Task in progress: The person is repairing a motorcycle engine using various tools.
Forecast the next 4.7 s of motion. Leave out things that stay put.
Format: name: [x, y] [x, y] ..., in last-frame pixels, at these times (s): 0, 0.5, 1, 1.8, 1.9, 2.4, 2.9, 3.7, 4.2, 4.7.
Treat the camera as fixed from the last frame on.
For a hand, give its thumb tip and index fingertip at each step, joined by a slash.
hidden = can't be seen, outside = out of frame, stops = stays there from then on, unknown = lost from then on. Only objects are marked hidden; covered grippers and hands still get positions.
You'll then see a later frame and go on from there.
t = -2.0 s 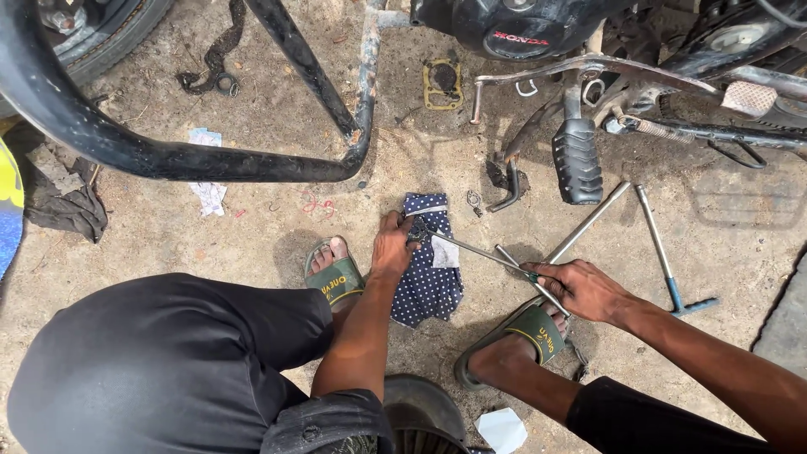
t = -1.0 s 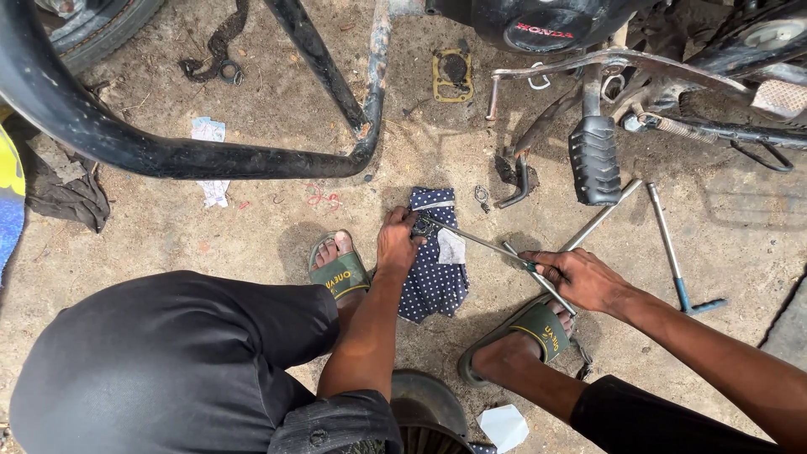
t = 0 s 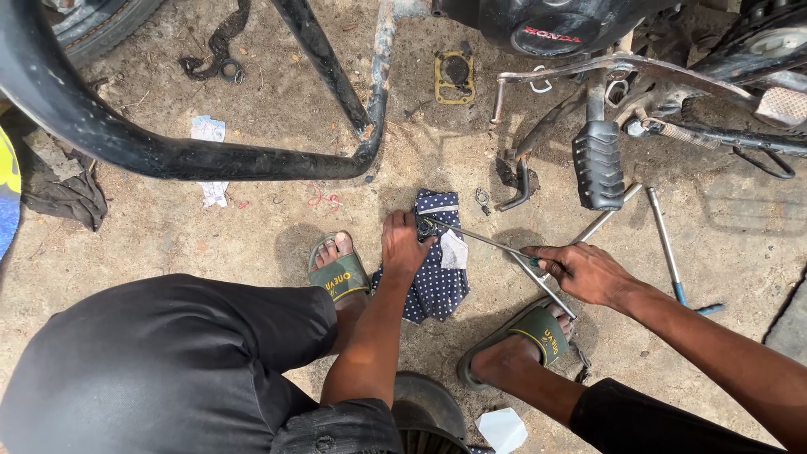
long green-handled screwdriver: [499, 245] [503, 238] [503, 238] [503, 240] [503, 241] [506, 241] [512, 246] [510, 249] [520, 257] [511, 248]
navy polka-dot cloth: [435, 259] [417, 254] [418, 252] stops
right hand: [537, 264]/[523, 248] [546, 262]/[532, 247] [548, 261]/[536, 247] [543, 261]/[523, 241] [543, 262]/[527, 245] [561, 265]/[526, 244] [569, 271]/[538, 252] [569, 281]/[537, 255] [590, 285]/[547, 260] [574, 267]/[552, 252]

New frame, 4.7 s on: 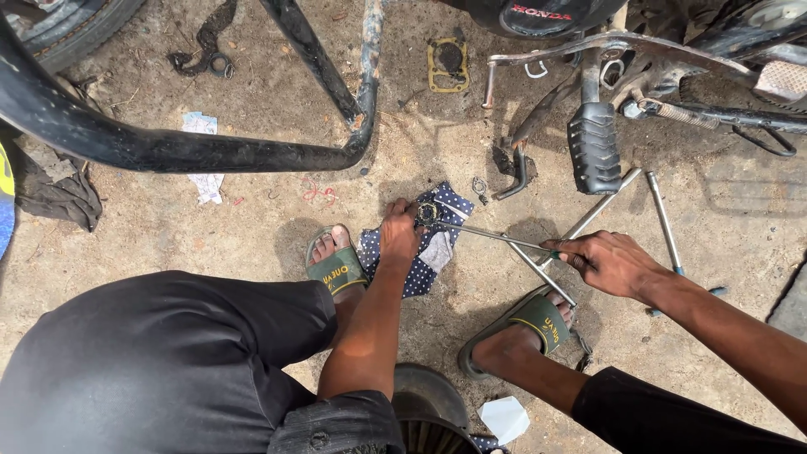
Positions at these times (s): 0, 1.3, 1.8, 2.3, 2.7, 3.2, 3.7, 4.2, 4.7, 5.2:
right hand: [576, 259]/[554, 244] [569, 255]/[547, 243] [562, 253]/[547, 243] [552, 258]/[540, 247] [541, 256]/[524, 243] [541, 264]/[526, 251] [531, 259]/[518, 248] [537, 257]/[529, 250] [566, 254]/[544, 236] [565, 276]/[531, 250]

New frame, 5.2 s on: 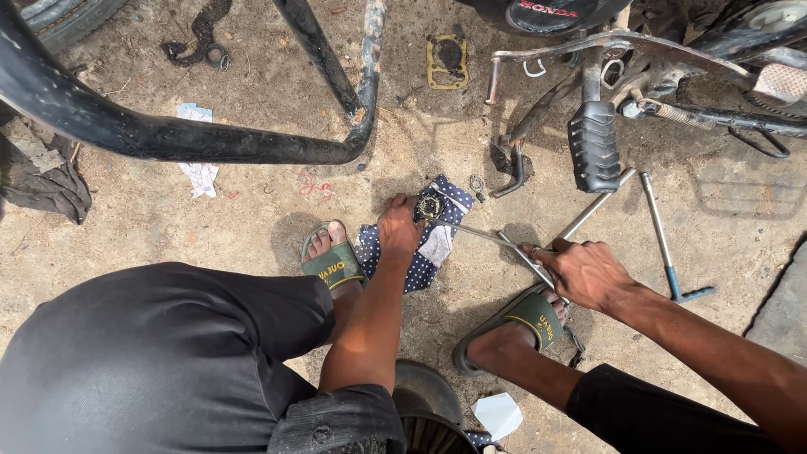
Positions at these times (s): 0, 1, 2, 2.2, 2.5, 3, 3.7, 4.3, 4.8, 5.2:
long green-handled screwdriver: [504, 242] [492, 272] stops
right hand: [561, 274]/[528, 248] [526, 310]/[515, 290] [509, 309]/[499, 285] [510, 305]/[498, 282] [511, 308]/[500, 285] [517, 307]/[503, 283] [515, 304]/[506, 281] [513, 311]/[507, 295] [518, 312]/[508, 294] [517, 310]/[507, 286]

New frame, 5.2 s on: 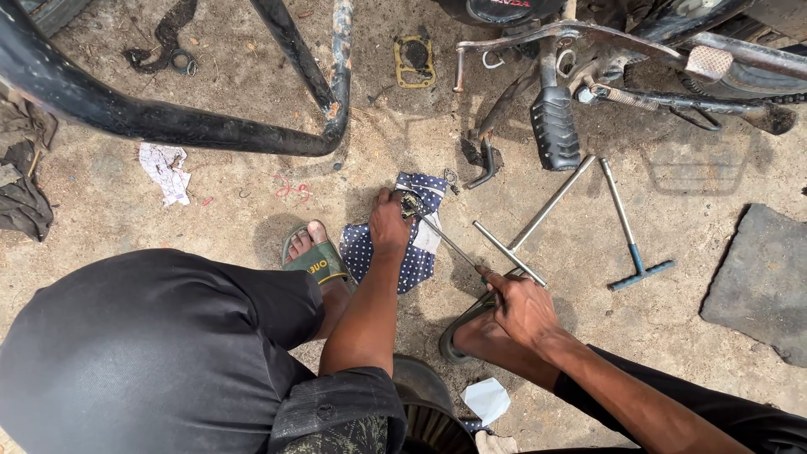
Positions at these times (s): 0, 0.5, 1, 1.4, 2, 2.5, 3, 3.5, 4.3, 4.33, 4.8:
right hand: [497, 289]/[486, 268] [515, 294]/[496, 271] [499, 287]/[485, 267] [502, 288]/[490, 273] [490, 284]/[479, 270] [489, 291]/[478, 276] [494, 284]/[483, 269] [511, 280]/[498, 263] [509, 284]/[497, 273] [509, 285]/[496, 274] [494, 285]/[484, 270]

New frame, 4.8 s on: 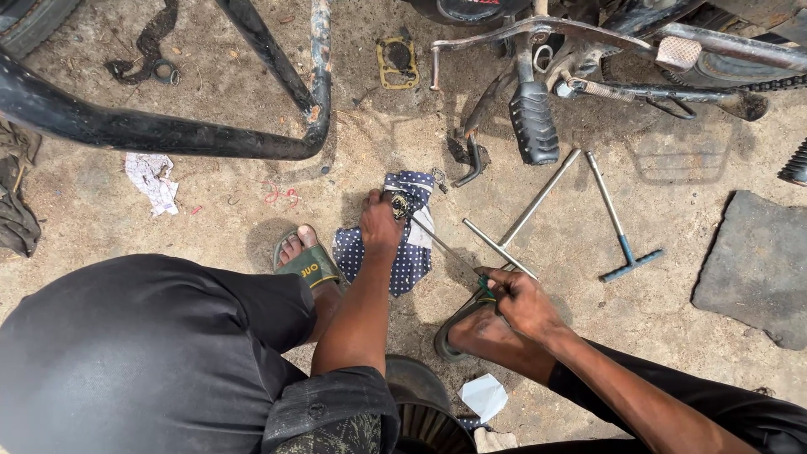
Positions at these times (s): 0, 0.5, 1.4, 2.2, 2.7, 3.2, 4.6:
right hand: [485, 285]/[475, 270] [498, 280]/[490, 266] [505, 280]/[494, 267] [492, 285]/[481, 267] [506, 290]/[486, 267] stops

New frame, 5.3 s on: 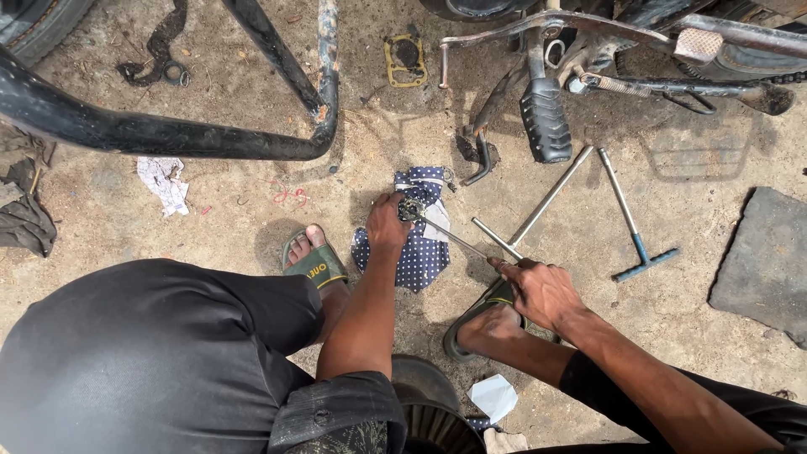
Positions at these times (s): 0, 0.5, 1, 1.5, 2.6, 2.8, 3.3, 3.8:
right hand: [515, 280]/[495, 256] [534, 264]/[521, 256] [531, 266]/[516, 254] [523, 273]/[514, 264] [512, 272]/[501, 264] [513, 276]/[504, 266] [508, 275]/[499, 264] [509, 277]/[495, 263]

